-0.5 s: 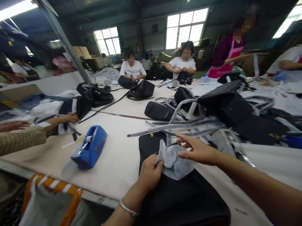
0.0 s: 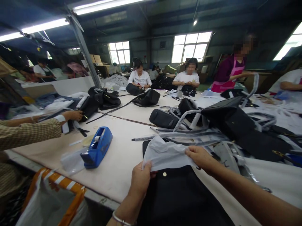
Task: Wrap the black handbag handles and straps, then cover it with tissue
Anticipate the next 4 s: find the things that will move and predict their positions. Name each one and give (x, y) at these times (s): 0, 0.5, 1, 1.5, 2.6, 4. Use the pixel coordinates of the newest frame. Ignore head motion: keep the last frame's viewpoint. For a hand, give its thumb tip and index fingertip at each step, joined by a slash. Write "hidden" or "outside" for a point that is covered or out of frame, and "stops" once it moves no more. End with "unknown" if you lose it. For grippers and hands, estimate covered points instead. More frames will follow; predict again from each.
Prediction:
black handbag with gold buckle flap: (175, 191) (170, 197) (173, 190) stops
white tissue sheet: (166, 155) (165, 160) (166, 164) (164, 168) (168, 170) (167, 170)
left hand: (152, 161)/(153, 164) (151, 172)/(152, 182) (150, 173)/(151, 183) (146, 182)/(144, 199) (172, 179)/(166, 158) (177, 164)/(176, 157)
right hand: (185, 151)/(186, 156) (160, 176)/(153, 168) (161, 144)/(162, 141) (153, 187)/(147, 165) (169, 169)/(166, 152) (178, 187)/(178, 189)

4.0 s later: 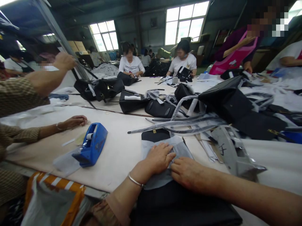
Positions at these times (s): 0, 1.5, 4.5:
white tissue sheet: (165, 162) (172, 164) (173, 161)
left hand: (174, 155)/(174, 147) (178, 176)/(174, 152) (174, 175)/(175, 151)
right hand: (176, 178)/(177, 180) (172, 161)/(172, 146) (261, 120)/(276, 127)

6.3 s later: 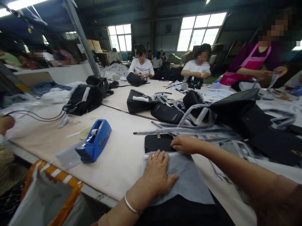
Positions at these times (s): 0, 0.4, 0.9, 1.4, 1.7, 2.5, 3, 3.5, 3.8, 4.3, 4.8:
black handbag with gold buckle flap: (178, 195) (176, 192) (173, 199) (171, 211) (173, 214) (173, 214) (175, 224) outside outside (176, 223) outside
white tissue sheet: (179, 178) (178, 177) (182, 186) (175, 192) (175, 196) (163, 196) (180, 198) (169, 195) (172, 195) (167, 197) (171, 197)
left hand: (179, 176)/(169, 155) (178, 176)/(169, 155) (177, 178)/(171, 155) (158, 181)/(153, 163) (157, 183)/(148, 169) (154, 184)/(152, 168) (154, 181)/(151, 169) (156, 182)/(150, 171) (157, 190)/(149, 172) stops
right hand: (174, 148)/(171, 150) (159, 143)/(160, 134) (165, 158)/(166, 160) (169, 171)/(174, 177) (169, 176)/(176, 184) (176, 191)/(171, 186) (180, 174)/(173, 170) (176, 189)/(163, 177) (172, 179)/(165, 176) (172, 192)/(168, 191) (174, 187)/(168, 185)

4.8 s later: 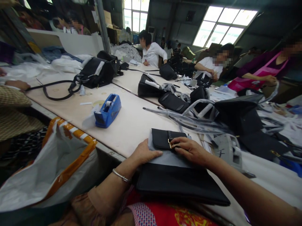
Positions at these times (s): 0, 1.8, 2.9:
black handbag with gold buckle flap: (176, 169) (216, 179) (192, 181)
left hand: (161, 153)/(153, 141) (236, 118)/(198, 135) (229, 169)/(200, 154)
right hand: (177, 149)/(170, 149) (236, 135)/(203, 125) (207, 173)/(203, 172)

